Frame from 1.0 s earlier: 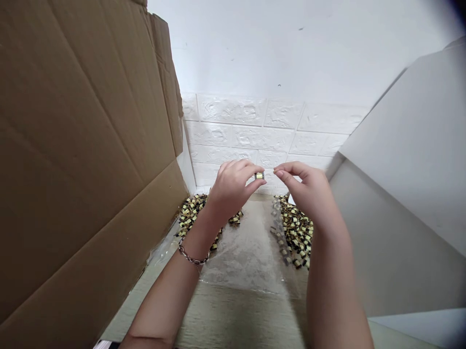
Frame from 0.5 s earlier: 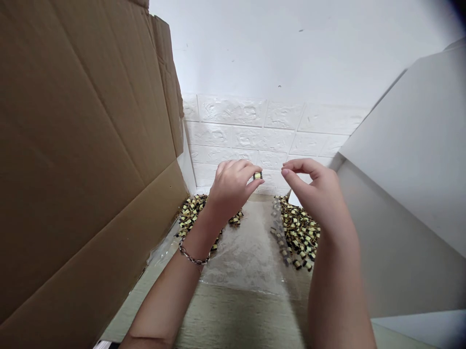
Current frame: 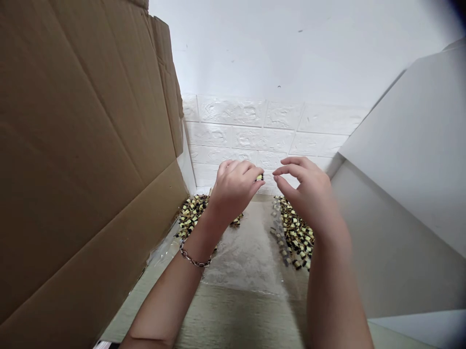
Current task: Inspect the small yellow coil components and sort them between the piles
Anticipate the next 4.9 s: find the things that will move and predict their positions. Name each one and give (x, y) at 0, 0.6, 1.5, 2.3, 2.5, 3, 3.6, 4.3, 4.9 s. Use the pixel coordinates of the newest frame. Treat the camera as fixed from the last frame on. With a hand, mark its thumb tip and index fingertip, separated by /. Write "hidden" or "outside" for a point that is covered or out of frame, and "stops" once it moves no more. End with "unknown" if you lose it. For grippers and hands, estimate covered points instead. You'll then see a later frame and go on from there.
right hand: (278, 177)/(273, 177) (273, 178)/(269, 181) (269, 177)/(266, 182) (274, 178)/(271, 185) (272, 179)/(270, 186) (272, 180)/(271, 188) (273, 179)/(274, 188) (280, 182)/(277, 187) (280, 179)/(276, 182)

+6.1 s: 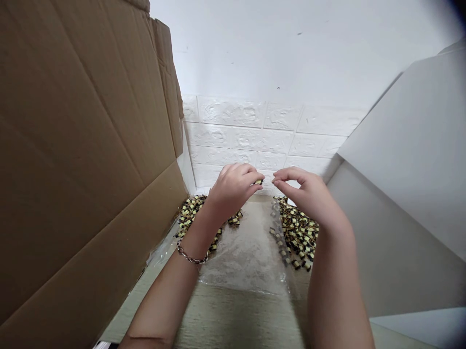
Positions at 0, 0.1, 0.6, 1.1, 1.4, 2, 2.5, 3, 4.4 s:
left hand: (262, 187)/(263, 181) (263, 187)/(264, 181) (267, 184)/(267, 176) (267, 182)/(264, 174) (266, 183)/(264, 174) (265, 182)/(264, 175) (265, 180)/(262, 175) (264, 181)/(262, 173) (263, 178)/(260, 171)
right hand: (279, 182)/(274, 186) (279, 182)/(274, 186) (283, 181)/(278, 182) (279, 185)/(274, 188) (279, 178)/(275, 175) (269, 172)/(266, 176) (267, 176)/(263, 178) (287, 163)/(276, 164) (283, 166)/(281, 171)

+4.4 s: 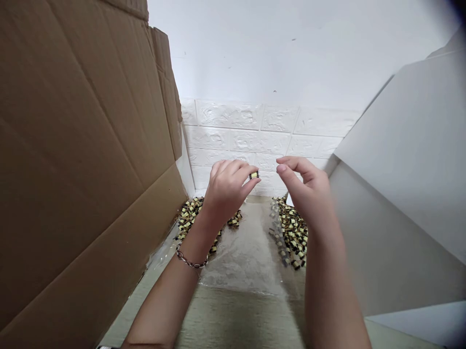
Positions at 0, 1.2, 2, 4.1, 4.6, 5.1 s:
small yellow and black coil: (254, 175) (256, 176) (261, 176) (264, 181) (263, 180) (267, 182)
left hand: (261, 180)/(257, 173) (261, 180)/(259, 172) (268, 184)/(265, 173) (270, 187)/(267, 178) (268, 186)/(266, 177) (272, 188)/(269, 180)
right hand: (280, 167)/(278, 173) (270, 169)/(266, 170) (271, 170)/(269, 176) unknown

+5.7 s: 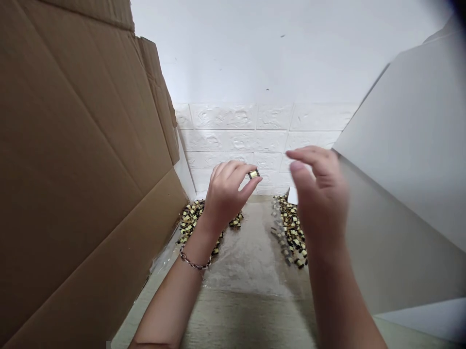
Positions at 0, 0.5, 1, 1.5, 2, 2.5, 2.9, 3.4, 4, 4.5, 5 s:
left hand: (261, 180)/(256, 170) (262, 182)/(258, 172) (259, 181)/(255, 171) (259, 181)/(255, 171) (260, 183)/(256, 173) (262, 185)/(258, 175) (259, 186)/(259, 178) (256, 184)/(254, 181) (253, 178)/(248, 171) (251, 176)/(247, 168) (253, 178)/(251, 170)
right hand: (301, 167)/(293, 156) (279, 173)/(274, 174) (275, 177)/(272, 180) (279, 173)/(272, 172) (277, 175)/(274, 175) (273, 175)/(270, 177) (266, 178)/(263, 180) (258, 183)/(256, 184) (262, 179)/(262, 182) (253, 176)/(253, 175) (259, 173)/(255, 174)

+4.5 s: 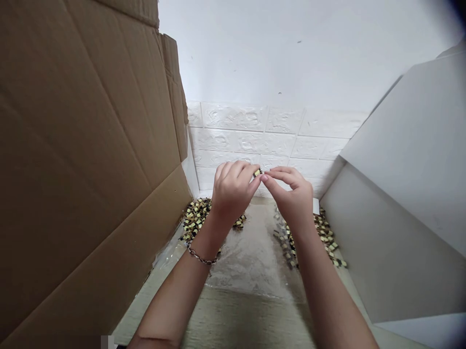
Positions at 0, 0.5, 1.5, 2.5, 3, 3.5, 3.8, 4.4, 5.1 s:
small yellow and black coil: (258, 173) (261, 175) (265, 174) (266, 176) (260, 170) (269, 176) (271, 179) (274, 185) (260, 178)
left hand: (262, 177)/(258, 169) (264, 179)/(262, 171) (270, 179)/(267, 170) (269, 179)/(269, 170) (269, 177)/(259, 157) (277, 184)/(257, 150) (278, 190)/(261, 153) (275, 195)/(281, 177) (269, 182)/(267, 171)
right hand: (264, 177)/(264, 175) (271, 174)/(266, 175) (277, 171)/(273, 176) (267, 176)/(266, 176) (287, 168)/(280, 158) (277, 177)/(267, 171) (278, 174)/(269, 176) (274, 175)/(262, 182) (287, 168)/(274, 171)

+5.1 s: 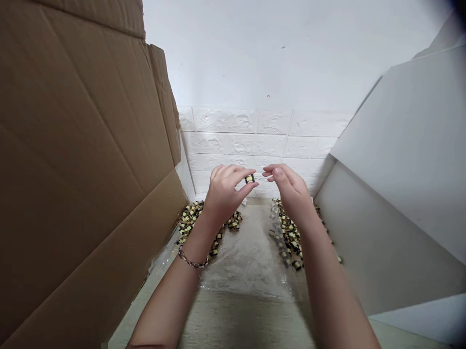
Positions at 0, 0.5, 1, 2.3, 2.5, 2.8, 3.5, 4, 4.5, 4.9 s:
small yellow and black coil: (250, 179) (251, 179) (251, 179) (261, 187) (258, 185) (252, 180) (252, 178) (256, 179) stops
left hand: (258, 183)/(256, 172) (259, 185)/(257, 171) (259, 184)/(255, 175) (265, 191)/(264, 183) (264, 190)/(262, 181) (260, 184)/(256, 176) (259, 182)/(255, 174) (263, 183)/(259, 174) (260, 180)/(261, 171) (258, 175)/(262, 174)
right hand: (274, 169)/(263, 172) (265, 178)/(263, 184) (270, 180)/(268, 181) (278, 176)/(275, 179) (278, 176)/(274, 178) (275, 181)/(273, 180) (275, 178)/(279, 187) (270, 181)/(264, 185) (269, 177)/(264, 182) (265, 177)/(263, 184)

